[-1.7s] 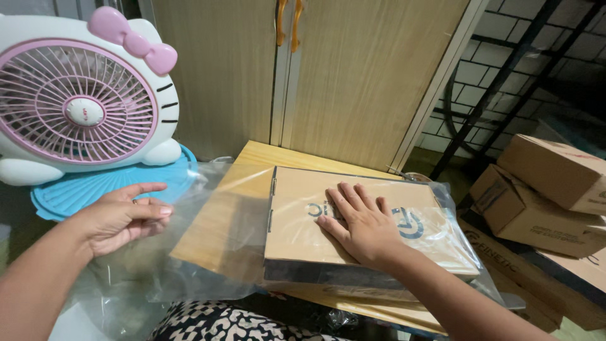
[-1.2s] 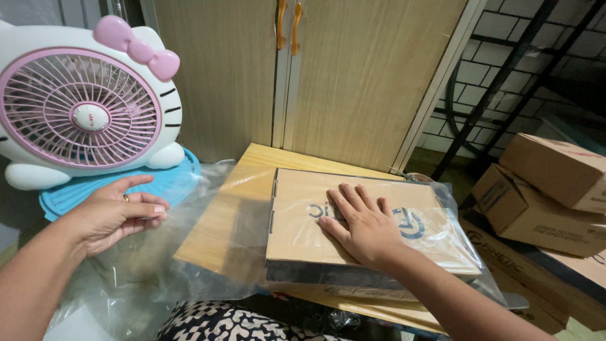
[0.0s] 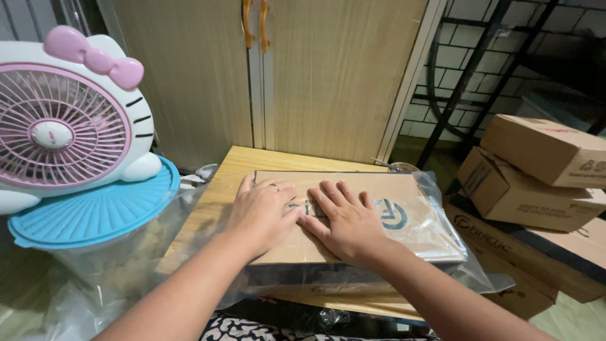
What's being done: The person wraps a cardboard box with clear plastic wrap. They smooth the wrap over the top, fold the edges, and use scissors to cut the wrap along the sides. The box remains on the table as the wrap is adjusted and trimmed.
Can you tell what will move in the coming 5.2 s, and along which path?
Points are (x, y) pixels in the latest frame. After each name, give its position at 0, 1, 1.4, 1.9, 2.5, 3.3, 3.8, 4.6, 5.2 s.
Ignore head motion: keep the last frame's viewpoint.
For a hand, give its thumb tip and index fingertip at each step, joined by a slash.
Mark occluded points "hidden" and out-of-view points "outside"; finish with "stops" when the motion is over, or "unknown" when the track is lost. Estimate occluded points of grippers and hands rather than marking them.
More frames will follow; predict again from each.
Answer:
clear plastic wrap: (303, 244) (324, 226) (328, 224) (325, 231) (298, 239) (292, 243) stops
left hand: (299, 208)/(294, 197) (320, 178)/(315, 172) (343, 164)/(340, 160) (321, 148)/(322, 143) (280, 225)/(268, 178) (282, 236)/(258, 171) (279, 247)/(262, 169) (268, 224)/(269, 178) (252, 204)/(253, 171)
right hand: (303, 224)/(314, 189) (440, 134)/(437, 135) (470, 116)/(465, 116) (454, 109)/(446, 110) (312, 225)/(309, 163) (304, 227)/(301, 166) (304, 210)/(291, 165) (311, 203)/(288, 164) (302, 214)/(296, 166)

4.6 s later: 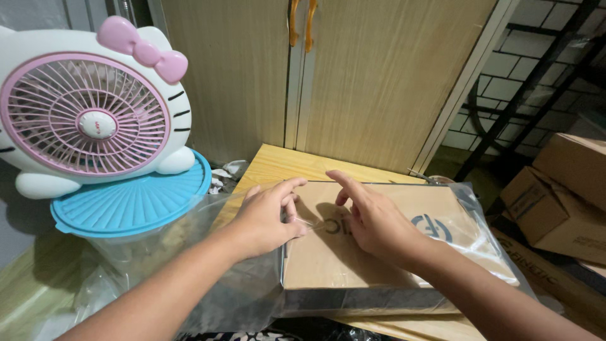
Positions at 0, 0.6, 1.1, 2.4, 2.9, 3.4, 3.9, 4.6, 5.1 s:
clear plastic wrap: (324, 252) (322, 252) (323, 252) (310, 249) (324, 256) stops
left hand: (302, 231)/(306, 183) (287, 208)/(291, 174) (305, 235)/(298, 173) (239, 203)/(238, 198) (326, 242)/(313, 188) (317, 239)/(308, 196) (312, 236)/(290, 180) (316, 238)/(287, 174) (316, 241)/(289, 174)
right hand: (350, 214)/(329, 171) (339, 224)/(337, 174) (339, 225)/(340, 170) (339, 224)/(339, 172) (338, 222)/(339, 171) (338, 221)/(343, 164) (328, 182)/(329, 189) (302, 210)/(308, 207) (299, 223)/(306, 209)

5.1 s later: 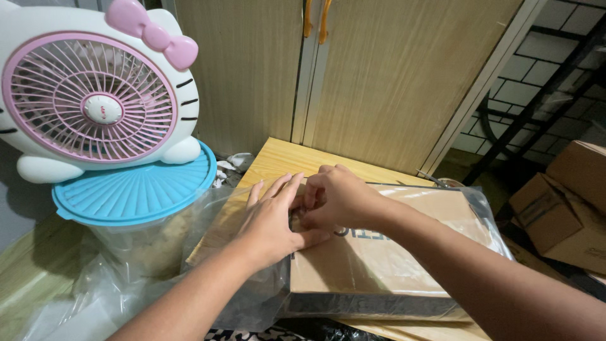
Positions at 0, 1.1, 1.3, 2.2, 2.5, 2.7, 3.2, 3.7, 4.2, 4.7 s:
brown FINETIC cardboard box: (388, 244) (391, 245) (391, 245) (388, 249) (393, 255) (394, 255) (351, 241) (350, 239) (345, 232) (350, 224)
clear plastic wrap: (331, 256) (333, 255) (333, 255) (346, 257) (372, 270) (381, 273) (359, 267) (380, 263) (383, 258) (386, 249)
left hand: (325, 240)/(299, 170) (322, 239)/(290, 164) (323, 239)/(290, 164) (328, 234)/(325, 176) (394, 266)/(363, 208) (392, 271)/(368, 214) (396, 257)/(381, 211) (411, 237)/(386, 197) (425, 219)/(397, 177) (422, 215)/(396, 176)
right hand: (308, 220)/(316, 207) (310, 207)/(331, 190) (309, 203)/(331, 187) (397, 219)/(396, 208) (454, 234)/(452, 207) (453, 248)/(451, 218) (435, 244)/(435, 217) (512, 191)/(503, 194) (552, 125)/(556, 129) (555, 98)/(551, 100)

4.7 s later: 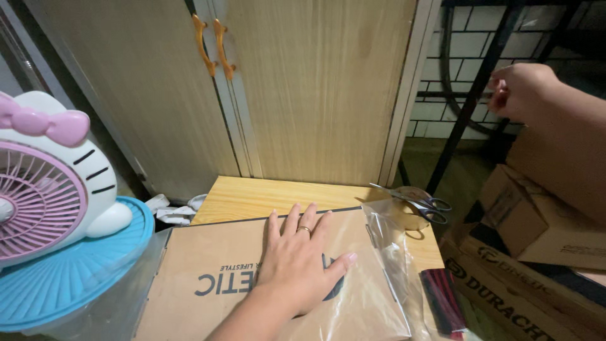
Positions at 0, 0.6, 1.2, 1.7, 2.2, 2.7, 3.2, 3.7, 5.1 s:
brown FINETIC cardboard box: (273, 280) (272, 283) (268, 284) (268, 293) (270, 293) (269, 292) (271, 293) stops
clear plastic wrap: (317, 303) (319, 308) (318, 302) (327, 309) (328, 307) (329, 305) (330, 304) (331, 300) (332, 311)
left hand: (352, 255)/(325, 209) (353, 258)/(325, 211) (348, 249)/(325, 213) (361, 304)/(344, 236) (362, 305)/(348, 245) (362, 297)/(349, 247) (350, 266)/(350, 249) (351, 265)/(352, 251) (355, 263)/(347, 259)
right hand: (504, 77)/(500, 80) (529, 72)/(510, 71) (411, 204)/(409, 178) (393, 264)/(394, 220) (389, 255)/(384, 208) (389, 253)/(386, 212) (402, 239)/(402, 208) (422, 256)/(423, 254) (388, 264)/(369, 211)

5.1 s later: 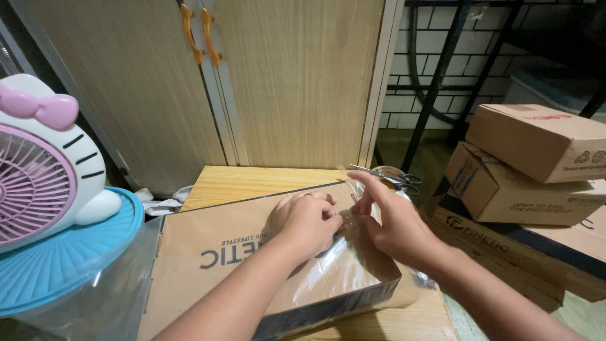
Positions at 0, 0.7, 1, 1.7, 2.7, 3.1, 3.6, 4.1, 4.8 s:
left hand: (340, 222)/(332, 221) (307, 236)/(294, 198) (329, 226)/(314, 218) (332, 220)/(318, 223) stops
right hand: (367, 219)/(350, 175) (367, 216)/(356, 181) (366, 216)/(353, 182) (371, 211)/(371, 172) (354, 202)/(356, 200) (355, 204)/(357, 206) (358, 211)/(362, 205) (357, 212)/(359, 203) (361, 198)/(362, 195)

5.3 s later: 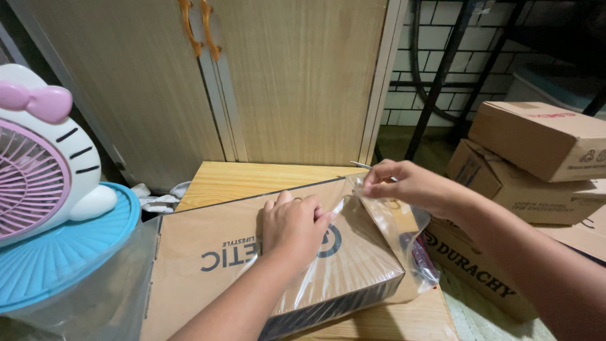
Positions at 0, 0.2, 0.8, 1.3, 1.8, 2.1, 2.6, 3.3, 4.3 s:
left hand: (335, 215)/(319, 220) (336, 215)/(319, 221) (334, 215)/(319, 221) (336, 215)/(320, 220) (333, 216)/(338, 176) (357, 224)/(332, 176) (354, 225)/(338, 175) (358, 225)/(336, 176) (351, 223)/(337, 180)
right hand: (366, 193)/(369, 198) (359, 207)/(361, 203) (359, 210)/(364, 204) (359, 207)/(366, 201) (364, 200)/(367, 196) (367, 200)/(370, 195) (367, 200)/(371, 198) (355, 206)/(378, 205) (412, 159)/(409, 162)

